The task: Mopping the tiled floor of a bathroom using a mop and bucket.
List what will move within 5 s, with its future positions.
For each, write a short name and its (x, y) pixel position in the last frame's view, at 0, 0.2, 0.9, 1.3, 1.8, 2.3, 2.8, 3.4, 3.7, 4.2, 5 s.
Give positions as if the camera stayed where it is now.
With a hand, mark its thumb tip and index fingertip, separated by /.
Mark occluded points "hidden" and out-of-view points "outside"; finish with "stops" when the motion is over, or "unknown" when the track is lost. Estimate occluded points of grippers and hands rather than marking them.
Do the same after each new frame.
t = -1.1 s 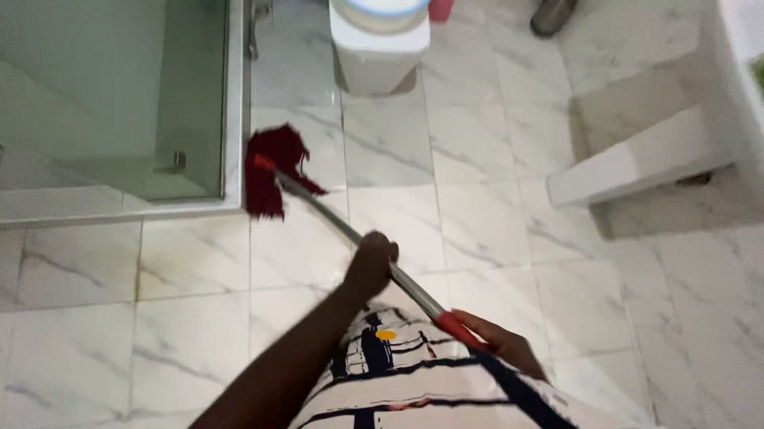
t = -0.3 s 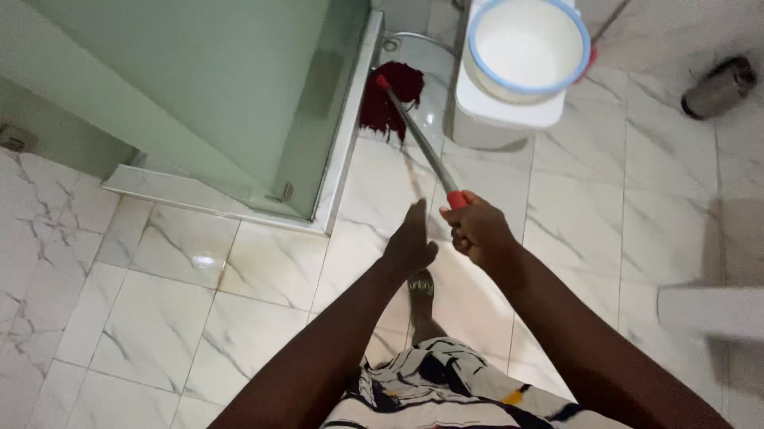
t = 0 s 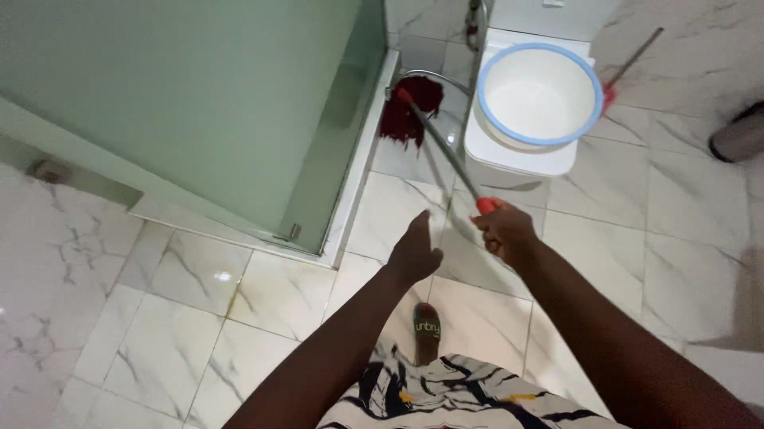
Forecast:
mop with dark red head and metal handle: (437, 141) (444, 130) (474, 172) (446, 223) (420, 285) (371, 264) (401, 165) (410, 288) (393, 318) (337, 313) (407, 385)
left hand: (432, 251)/(423, 211) (450, 223)/(436, 184) (517, 222)/(511, 202) (514, 271)/(494, 264) (473, 370)/(459, 352) (415, 347)/(404, 285) (396, 344)/(385, 294) (416, 337)/(418, 284) (441, 373)/(440, 352) (405, 353)/(394, 339) (479, 408)/(462, 400)
right hand: (470, 222)/(477, 200) (479, 212)/(486, 188) (604, 308)/(582, 240) (607, 406)/(592, 316) outside (398, 365)/(415, 329) (437, 236)/(449, 217) outside/(477, 396) outside outside outside

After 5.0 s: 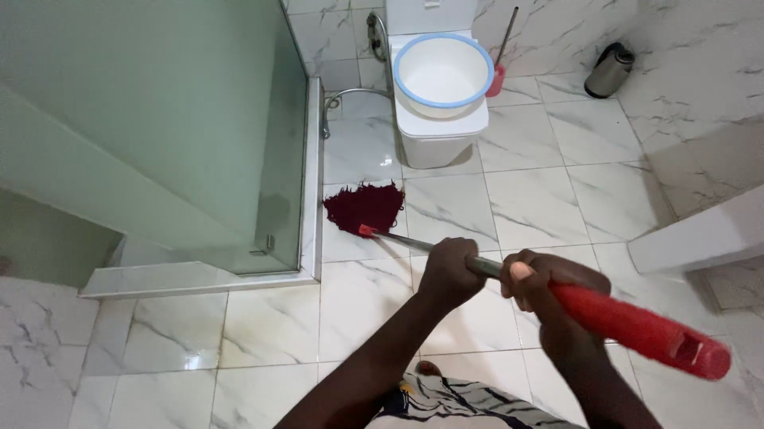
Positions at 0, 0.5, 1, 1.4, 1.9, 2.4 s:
mop with dark red head and metal handle: (423, 245) (388, 189) (336, 94) (344, 39) (362, 40) outside
left hand: (484, 264)/(469, 266) (425, 215)/(412, 214) (373, 110)/(369, 116) (386, 44)/(380, 53) (382, 62)/(374, 66) (391, 10)/(378, 10)
right hand: (516, 264)/(531, 301) (413, 215)/(431, 221) (332, 64)/(350, 66) outside outside outside

